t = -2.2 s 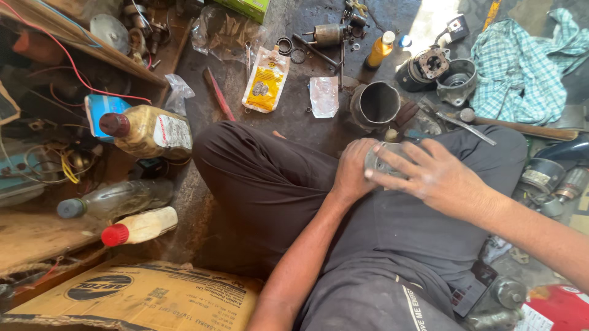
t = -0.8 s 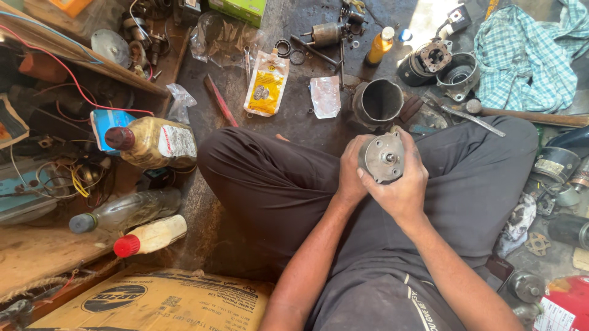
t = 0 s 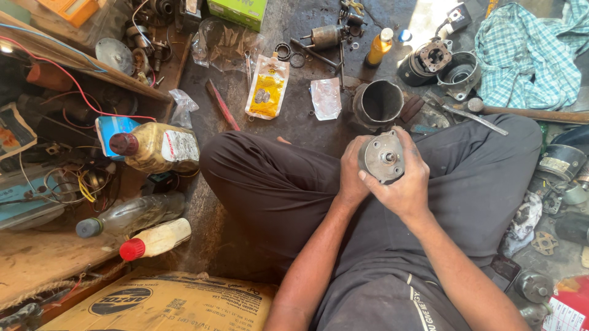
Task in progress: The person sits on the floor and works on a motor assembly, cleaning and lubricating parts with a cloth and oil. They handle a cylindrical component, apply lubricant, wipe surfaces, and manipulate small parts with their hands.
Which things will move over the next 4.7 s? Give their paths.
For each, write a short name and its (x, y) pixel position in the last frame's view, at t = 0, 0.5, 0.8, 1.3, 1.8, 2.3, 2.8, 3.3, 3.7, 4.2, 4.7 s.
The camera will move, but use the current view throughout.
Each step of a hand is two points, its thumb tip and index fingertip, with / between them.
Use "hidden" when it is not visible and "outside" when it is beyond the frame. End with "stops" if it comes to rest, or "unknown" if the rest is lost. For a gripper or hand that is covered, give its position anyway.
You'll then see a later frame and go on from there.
left hand: (386, 156)/(378, 142) (387, 167)/(380, 143) (392, 163)/(382, 144) (391, 162)/(385, 144) (391, 166)/(382, 144) (390, 165)/(385, 145) (395, 162)/(386, 140) (394, 168)/(384, 141) (397, 165)/(389, 145) stops
right hand: (361, 170)/(399, 125) (435, 146)/(450, 129) (397, 185)/(425, 135) (415, 180)/(388, 161) (397, 193)/(418, 132) (399, 176)/(357, 161) (403, 129)/(421, 99) (402, 185)/(374, 138) (413, 129)/(421, 117) (410, 167)/(369, 154) (399, 144)/(418, 119)

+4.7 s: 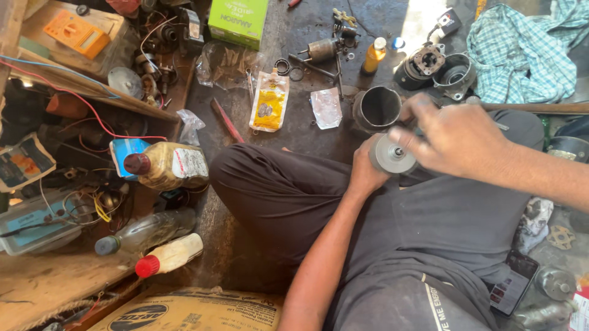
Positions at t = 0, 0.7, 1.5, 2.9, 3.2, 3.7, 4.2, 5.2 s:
round metal end cap: (394, 153) (400, 159) (411, 169) (483, 148) (502, 83) (547, 22) (538, 35) (512, 73)
motor armature with pinion shaft: hidden hidden (379, 164) (371, 147) (375, 148) (376, 151) (387, 155) (384, 159)
teal checked cloth: (522, 55) (522, 55) (522, 55) (522, 55) (522, 55) (507, 52) (570, 52) (434, 133)
left hand: (401, 159)/(391, 138) (403, 168)/(397, 149) (405, 175)/(405, 155) (381, 147)/(374, 135) (389, 149)/(378, 135) (390, 148)/(381, 137) (396, 163)/(397, 140) (408, 169)/(392, 147)
right hand: (400, 139)/(417, 114) (408, 188)/(399, 131) (438, 184)/(402, 158) (476, 176)/(471, 133) (494, 84)/(525, 71) (546, 27)/(555, 47) (586, 86)/outside (431, 174)/(435, 164)

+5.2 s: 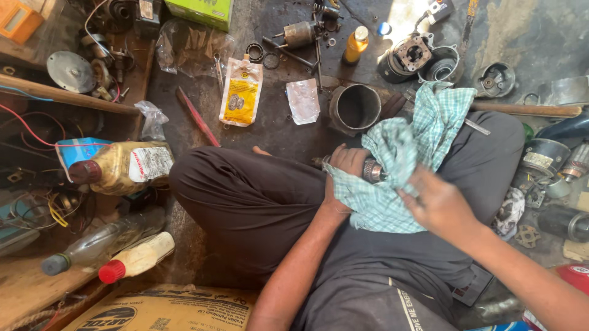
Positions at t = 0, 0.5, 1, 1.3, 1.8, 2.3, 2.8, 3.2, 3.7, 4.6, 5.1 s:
motor armature with pinion shaft: (359, 167) (353, 165) (347, 164) (344, 159) (348, 157) (323, 159) (344, 120) (377, 80) (379, 92) (377, 95) (369, 52)
teal checked cloth: (405, 161) (405, 173) (500, 84) (574, 16) stops
small tape roll: hidden (371, 211) (371, 211) (371, 211) (371, 211) (371, 211) (371, 211) (375, 210) (491, 87) outside outside
cast metal drive housing: (441, 66) (441, 66) (441, 66) (441, 60) (505, 64) (361, 105) (373, 104) stops
small amber oil bottle: (356, 45) (356, 45) (356, 45) (356, 45) (356, 45) (356, 45) (356, 45) (356, 45) (356, 45) (356, 45) outside
left hand: (382, 178)/(368, 154) (372, 170)/(366, 154) (360, 162)/(351, 149) (356, 159)/(348, 145) (358, 157)/(350, 144) (340, 153)/(327, 144) (380, 124)/(367, 96) (397, 97)/(398, 62) (391, 110)/(377, 66) (388, 127)/(385, 74) (396, 66)/(389, 40)
right hand: (405, 188)/(410, 177) (418, 149)/(430, 137) unknown

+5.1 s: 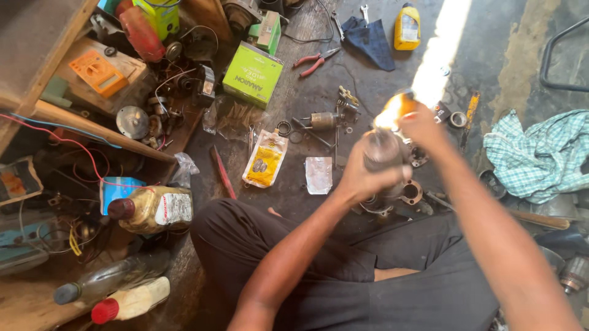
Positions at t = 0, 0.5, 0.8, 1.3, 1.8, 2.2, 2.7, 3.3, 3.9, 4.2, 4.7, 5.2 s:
motor armature with pinion shaft: (384, 158) (415, 178) (429, 187) (433, 192) (433, 194) (431, 192) (424, 190) (389, 145) (385, 158) (396, 172) (393, 173) (391, 176)
small amber oil bottle: (396, 110) (502, 189) (497, 209) (490, 217) (496, 216) (488, 219) (477, 205) (406, 123) hidden hidden hidden hidden
left hand: (405, 174)/(400, 152) (411, 143)/(427, 147) (419, 152)/(437, 160) (425, 156)/(443, 171) (425, 157)/(447, 172) (427, 159)/(444, 170) (421, 159)/(435, 165) (421, 143)/(404, 119) (403, 145)/(400, 134) (413, 163)/(414, 145) (406, 165)/(410, 151) (398, 165)/(408, 148)
right hand: (388, 123)/(398, 112) (541, 189)/(519, 152) (546, 206)/(520, 169) (538, 213)/(510, 179) (540, 224)/(512, 182) (518, 219)/(504, 188) (473, 209)/(476, 193) (388, 118)/(381, 115) (420, 181)/(427, 157) (393, 223)/(393, 195) (389, 222)/(409, 204) (394, 226)/(390, 206)

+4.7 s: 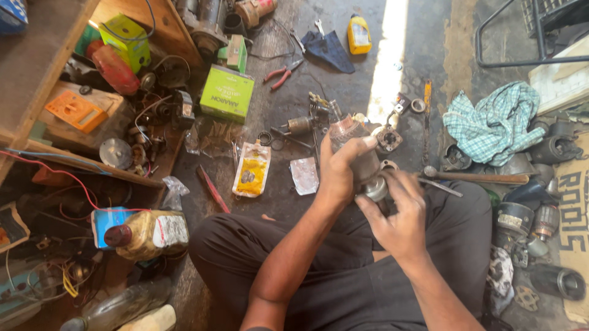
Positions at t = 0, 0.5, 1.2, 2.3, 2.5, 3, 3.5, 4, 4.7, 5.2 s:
motor armature with pinion shaft: (357, 154) (356, 158) (350, 158) (347, 161) (357, 167) (367, 174) (323, 150) (327, 160) (363, 168) (365, 168)
small amber oil bottle: hidden hidden (361, 127) (361, 127) (361, 127) (361, 127) (361, 127) (352, 121) (397, 160) (400, 166)
left hand: (365, 145)/(368, 133) (359, 146)/(366, 131) (351, 147)/(359, 134) (343, 135)/(345, 134) (355, 144)/(360, 144) (367, 154)/(375, 149) (349, 147)/(331, 134) (323, 140)/(325, 137) (351, 138)/(356, 141) (354, 140)/(359, 141)
right hand: (363, 202)/(378, 182) (368, 204)/(362, 188) (362, 206)/(367, 188) (450, 246)/(468, 251) (423, 233)/(422, 217) (388, 212)/(374, 204) (375, 146)/(384, 133) (353, 132)/(359, 116) (434, 146)/(418, 131) (434, 154)/(416, 138)

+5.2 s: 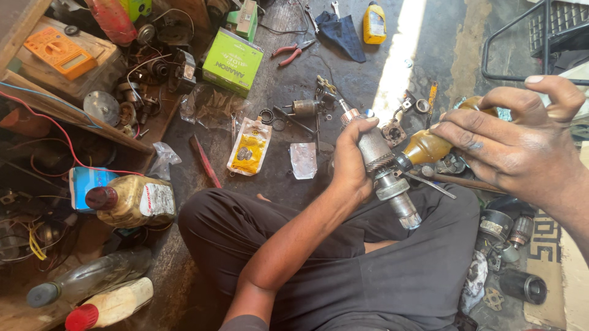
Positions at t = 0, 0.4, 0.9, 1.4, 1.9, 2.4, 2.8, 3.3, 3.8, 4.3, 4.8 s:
motor armature with pinion shaft: (375, 152) (373, 149) (357, 138) (356, 134) (364, 141) (377, 152) (375, 150) (372, 150) (366, 133) (376, 150) (371, 158)
teal checked cloth: (502, 112) (502, 112) (502, 112) (502, 112) (502, 112) (502, 112) (502, 112) (502, 112) (502, 112) (494, 126) (483, 124)
small amber oil bottle: (429, 146) (422, 146) (388, 100) (363, 114) stops
left hand: (370, 121)/(373, 123) (370, 121)/(376, 123) (359, 117)/(365, 113) (358, 112)/(364, 110) (357, 118)/(370, 115) (372, 129)/(384, 129) (371, 129)/(384, 125) (368, 128)/(379, 126) (389, 138)/(369, 124) (396, 157)/(382, 142) (387, 166)/(373, 147)
right hand: (455, 142)/(440, 124) (445, 146)/(434, 129) (377, 113)/(392, 95) (360, 125)/(361, 109) (421, 170)/(418, 157) (381, 193)/(397, 177) (380, 192)/(399, 176) (381, 187)/(377, 179) (470, 187)/(480, 182) (497, 158)/(515, 148) (473, 145)/(488, 138)

